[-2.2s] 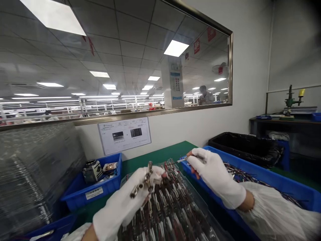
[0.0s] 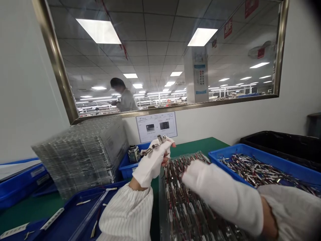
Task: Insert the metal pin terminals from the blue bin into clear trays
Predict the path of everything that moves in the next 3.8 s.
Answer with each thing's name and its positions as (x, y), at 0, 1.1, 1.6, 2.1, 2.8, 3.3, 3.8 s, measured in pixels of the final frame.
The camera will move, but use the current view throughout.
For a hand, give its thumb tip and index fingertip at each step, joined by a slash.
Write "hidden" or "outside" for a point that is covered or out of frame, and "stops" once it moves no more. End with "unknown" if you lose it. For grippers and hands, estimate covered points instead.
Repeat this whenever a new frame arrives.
small bunch of wired metal pin terminals: (154, 146) (164, 149) (186, 159) (196, 149) (200, 154) (176, 138) (187, 146)
few wired metal pin terminals: hidden hidden hidden hidden hidden (205, 145) (203, 207)
left hand: (172, 142)/(175, 147) (182, 148)/(182, 152) (199, 166)/(195, 164) (197, 153)/(198, 156) (199, 159)/(196, 169) (177, 144)/(177, 152) (186, 150)/(187, 158)
right hand: (193, 179)/(189, 185) (183, 229)/(176, 216) (192, 160)/(183, 151) (202, 152)/(194, 147) (204, 157)/(200, 157) (213, 147)/(208, 145) (207, 214)/(205, 213)

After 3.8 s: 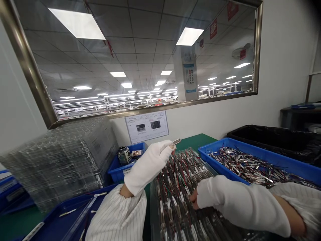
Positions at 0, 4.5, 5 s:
large bundle of wired metal pin terminals: hidden (281, 156) (267, 141)
left hand: (174, 147)/(175, 154) (258, 176)/(255, 171) (246, 151)/(243, 150)

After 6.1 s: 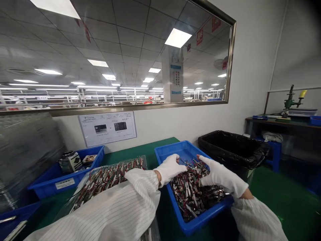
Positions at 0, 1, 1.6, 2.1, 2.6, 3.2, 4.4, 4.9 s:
large bundle of wired metal pin terminals: (193, 175) (193, 175) (188, 164) (202, 160) (210, 160) (212, 164) (204, 163) (202, 164)
left hand: (188, 171)/(182, 161) (185, 152)/(183, 146) (192, 169)/(189, 163) (203, 150)/(199, 148) (205, 152)/(203, 150) (205, 147)/(207, 151) (190, 157)/(194, 148) (197, 160)/(201, 159)
right hand: (202, 183)/(197, 157) (191, 178)/(189, 176) (190, 151)/(190, 146) (199, 154)/(193, 147) (202, 156)/(198, 152) (202, 153)/(198, 151) (197, 157)/(195, 155) (193, 159)/(192, 155)

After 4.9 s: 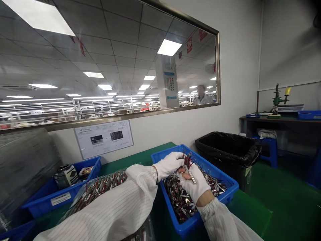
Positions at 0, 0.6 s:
left hand: (188, 163)/(191, 161) (179, 139)/(188, 147)

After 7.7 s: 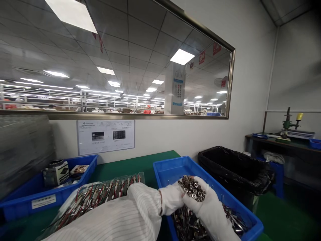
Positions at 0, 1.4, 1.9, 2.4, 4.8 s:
large bundle of wired metal pin terminals: (192, 188) (189, 191) (190, 191) (190, 192) (194, 194)
right hand: (187, 195)/(186, 180) (186, 198)/(188, 176) (186, 196)/(189, 177) (186, 199)/(185, 177) (187, 195)/(185, 189)

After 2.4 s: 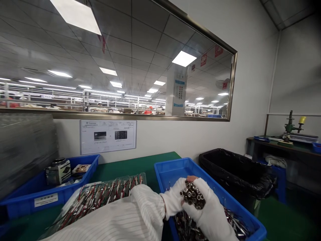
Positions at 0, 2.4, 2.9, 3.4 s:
large bundle of wired metal pin terminals: (193, 194) (197, 196) (194, 183) (195, 185)
left hand: (199, 194)/(199, 192) (203, 198)/(199, 197) (200, 189)/(203, 192) (203, 198)/(207, 200)
right hand: (189, 200)/(188, 179) (190, 197)/(188, 191) (214, 176)/(201, 172) (207, 177)/(202, 172)

